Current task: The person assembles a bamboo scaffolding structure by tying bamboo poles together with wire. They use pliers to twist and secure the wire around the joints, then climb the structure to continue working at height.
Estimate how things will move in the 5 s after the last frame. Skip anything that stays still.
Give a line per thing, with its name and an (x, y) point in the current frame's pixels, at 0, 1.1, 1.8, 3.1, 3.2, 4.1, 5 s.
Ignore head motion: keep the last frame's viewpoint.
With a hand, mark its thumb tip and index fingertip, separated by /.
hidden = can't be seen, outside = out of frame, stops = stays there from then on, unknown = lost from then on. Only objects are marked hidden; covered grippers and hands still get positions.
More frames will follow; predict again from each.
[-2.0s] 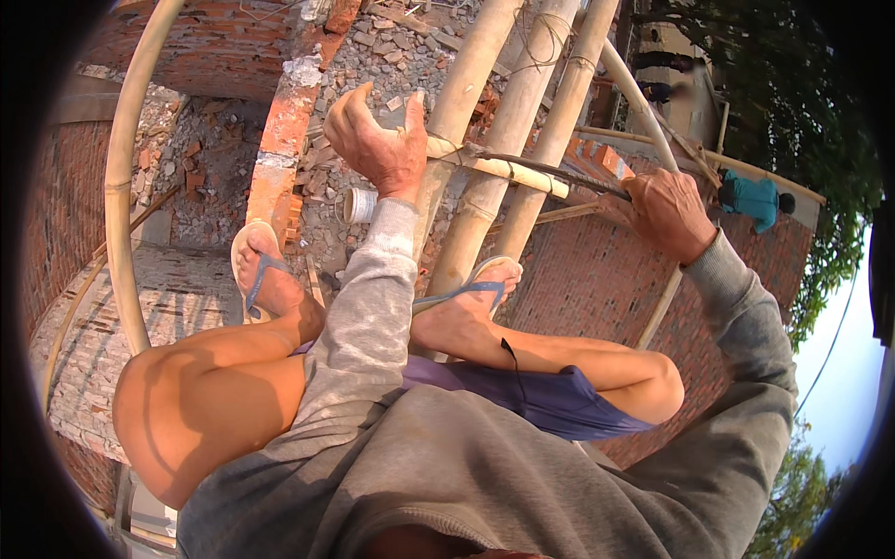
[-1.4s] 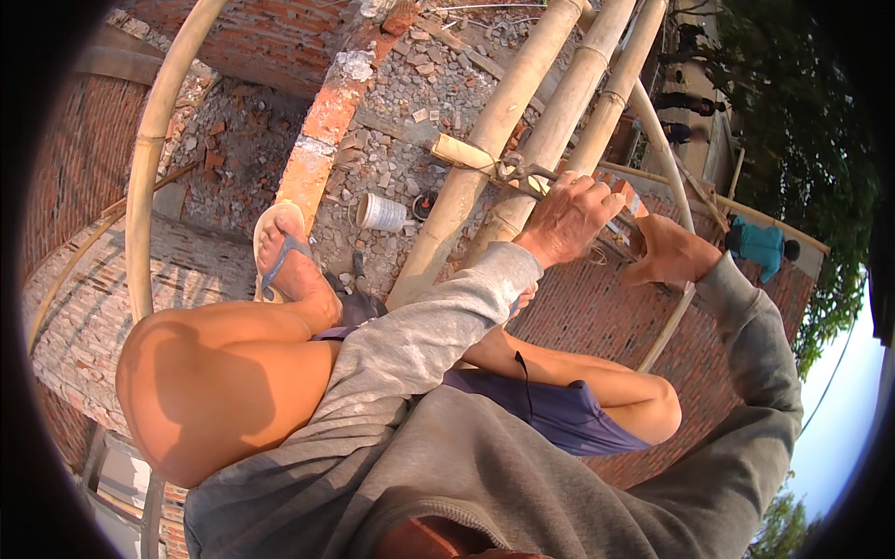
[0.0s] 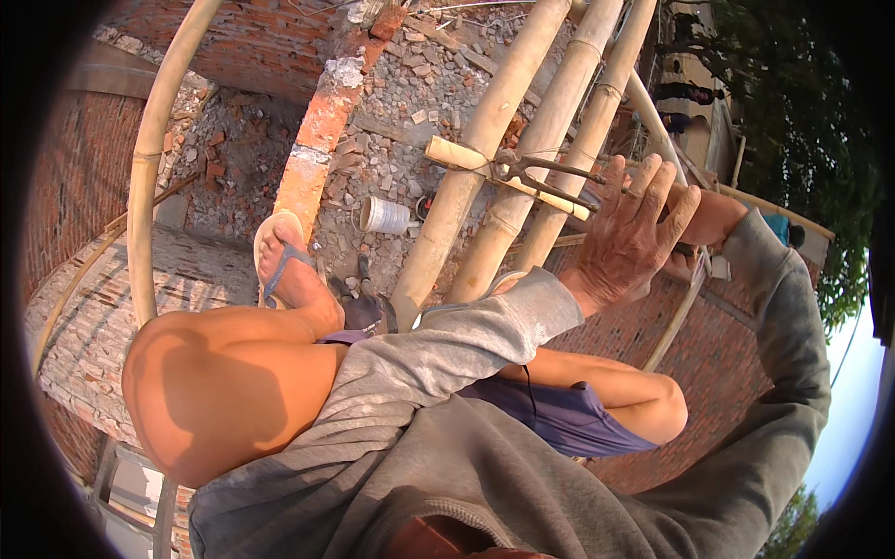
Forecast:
long-handled metal pliers: (566, 186) (572, 206) (613, 139) (596, 180) (587, 191) (619, 175) (543, 93)
left hand: (665, 239)/(696, 186) (495, 185)/(518, 171) (508, 125)/(512, 121) (563, 203)/(559, 167) (566, 195)/(561, 173) (572, 154)/(592, 145) (468, 55)/(461, 53)
right hand: (649, 240)/(640, 219) (638, 265)/(643, 245) (681, 192)/(675, 149) (638, 209)/(657, 200) (635, 231)/(647, 216) (646, 262)/(605, 254) (563, 145)/(578, 104)

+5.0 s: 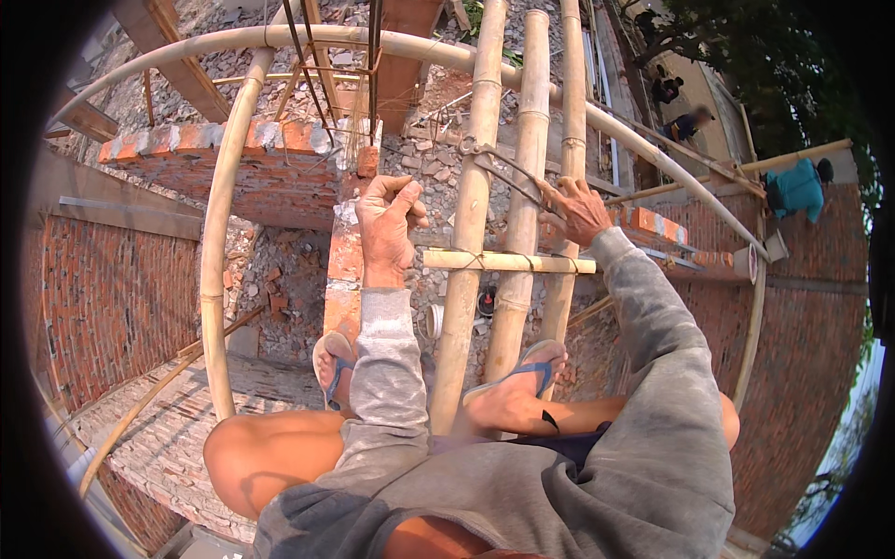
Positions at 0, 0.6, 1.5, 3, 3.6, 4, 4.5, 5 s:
long-handled metal pliers: (509, 176) (548, 184) stops
twisted lashing wire: hidden (632, 130) (630, 263) (552, 270) (554, 271) (542, 269) (554, 269) (588, 270)
left hand: (415, 181)/(411, 180) (586, 145)/(582, 143) (601, 256)/(602, 248) (509, 298)/(493, 294) (519, 305)/(510, 299) (519, 290)/(506, 287) (516, 290)/(517, 295) (552, 299)/(557, 283)
right hand: (546, 213)/(542, 172) (673, 137)/(667, 141) (638, 325)/(636, 301) (584, 251)/(580, 250) (577, 271)/(580, 262) (561, 277)/(562, 273) (561, 280)/(565, 275) (585, 280)/(585, 274)

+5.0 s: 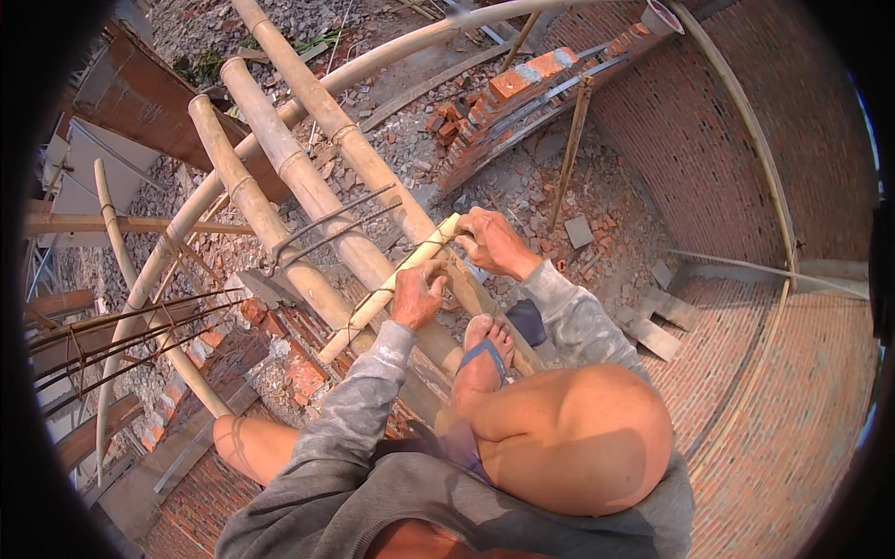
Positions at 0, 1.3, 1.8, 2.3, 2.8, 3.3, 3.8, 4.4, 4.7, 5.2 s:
long-handled metal pliers: (330, 228) (330, 228) (330, 228) (360, 213) (517, 232) (520, 231) (508, 235) (514, 238) (514, 264) (510, 241)
twisted lashing wire: (446, 239) (448, 234) (441, 240) (428, 246) stops
left hand: (448, 281)/(444, 260) (445, 248)/(446, 234) (417, 244)/(420, 212) (340, 237)/(360, 201) (387, 285)/(345, 248) (396, 286)/(354, 258) (386, 282)/(346, 256) (318, 255)/(268, 254) stops
right hand: (460, 240)/(458, 232) (461, 230)/(463, 225) (475, 245)/(474, 247) (432, 213)/(415, 172) (576, 253)/(541, 220) (575, 247)/(529, 212) (561, 238)/(526, 213) (568, 256)/(573, 239) (565, 287)/(576, 272) (578, 241)/(566, 234)

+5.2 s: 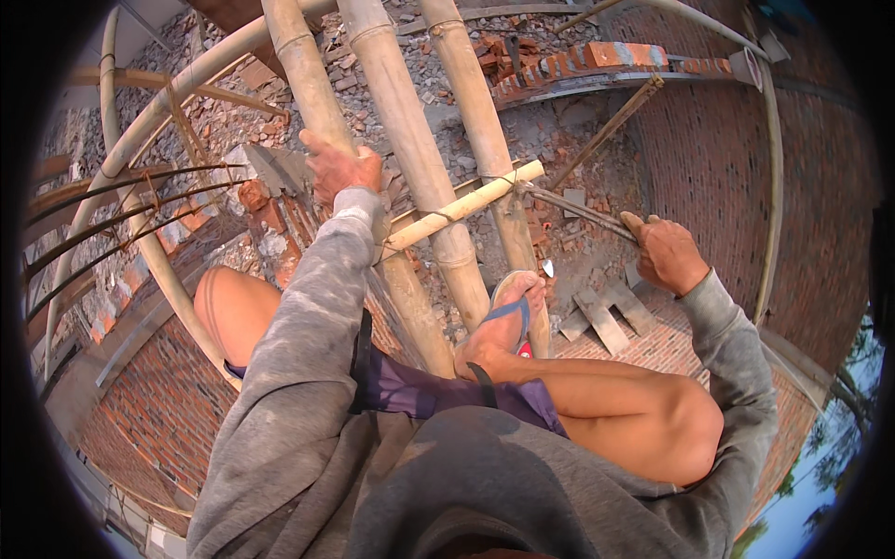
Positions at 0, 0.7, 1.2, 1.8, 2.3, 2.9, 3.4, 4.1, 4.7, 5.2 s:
long-handled metal pliers: (585, 212) (588, 194) (592, 193) (590, 236) (594, 230) (595, 207) (588, 211) (591, 202) (588, 219) (594, 226)
right hand: (646, 241)/(636, 229) (627, 211)/(633, 194) (651, 224)/(666, 207) (637, 287)/(638, 264) (626, 256)/(656, 273) (660, 240)/(665, 223) (649, 257)/(665, 238) (660, 218)/(670, 214) (633, 287)/(657, 259) (633, 270)/(645, 267)

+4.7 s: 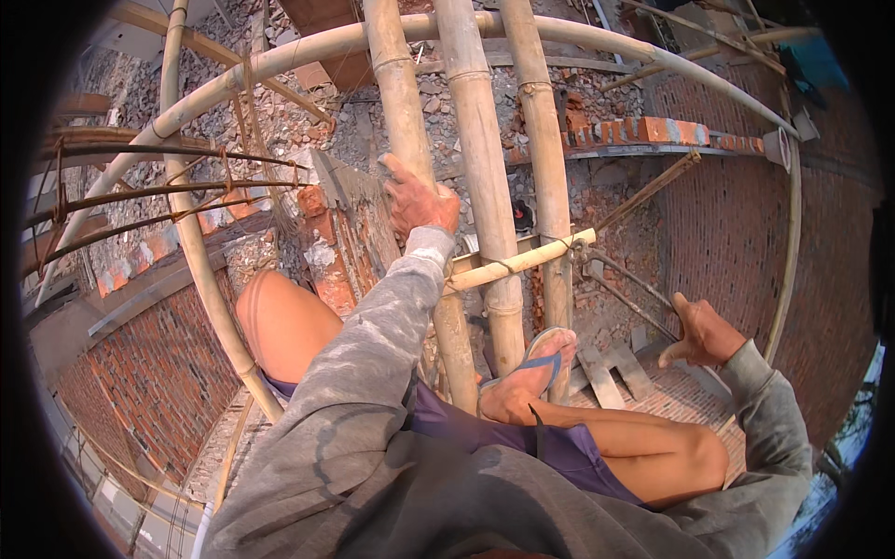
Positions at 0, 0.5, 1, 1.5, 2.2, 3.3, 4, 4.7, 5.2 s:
long-handled metal pliers: (632, 291) (634, 296) (594, 299) (548, 259) (494, 254) (504, 260) stops
bundle of tie wires: hidden hidden hidden hidden hidden (295, 226) (295, 226) (270, 181) (423, 436)
left hand: (435, 192)/(382, 159) (436, 190)/(381, 158) (444, 177)/(385, 148) (475, 258)/(480, 259) (419, 247)/(426, 232) (497, 358)/(502, 338) (316, 261)/(317, 253) (286, 192)/(292, 199) (445, 427)/(454, 420)
right hand: (659, 354)/(683, 332) (661, 339)/(670, 337) (622, 372)/(585, 371) (580, 337)/(568, 295) (535, 294)/(544, 240) (540, 340)/(522, 328) (539, 318)/(528, 305) (566, 311)/(558, 295) (673, 370)/(672, 327)

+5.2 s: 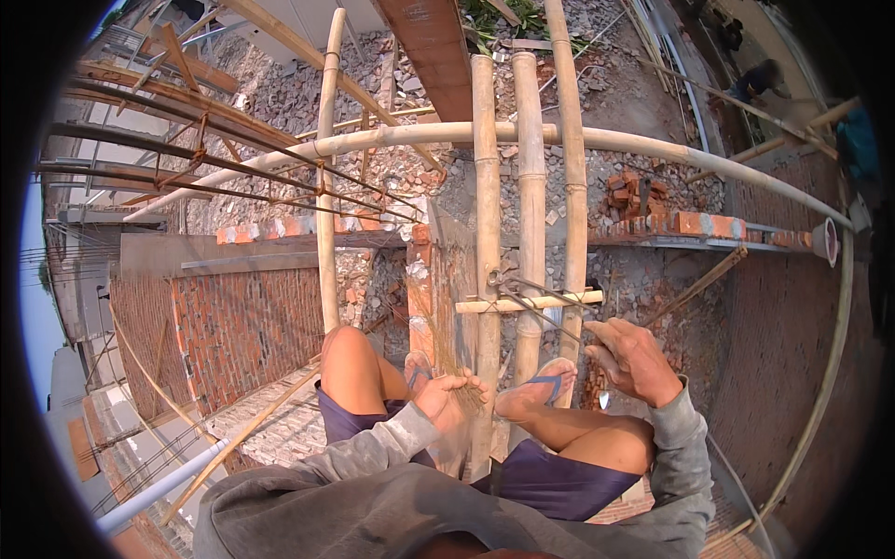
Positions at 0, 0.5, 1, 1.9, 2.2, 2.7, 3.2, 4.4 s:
bundle of tie wires: (446, 356) (476, 494) (454, 472) (694, 170) hidden hidden (253, 507) (351, 353)
left hand: (461, 376)/(467, 373) (494, 460)/(515, 462) (465, 406)/(450, 412) (636, 96)/(611, 85) (843, 321)/(834, 369) unknown
right hand: (591, 358)/(589, 329) (522, 557)/(526, 535) outside unknown

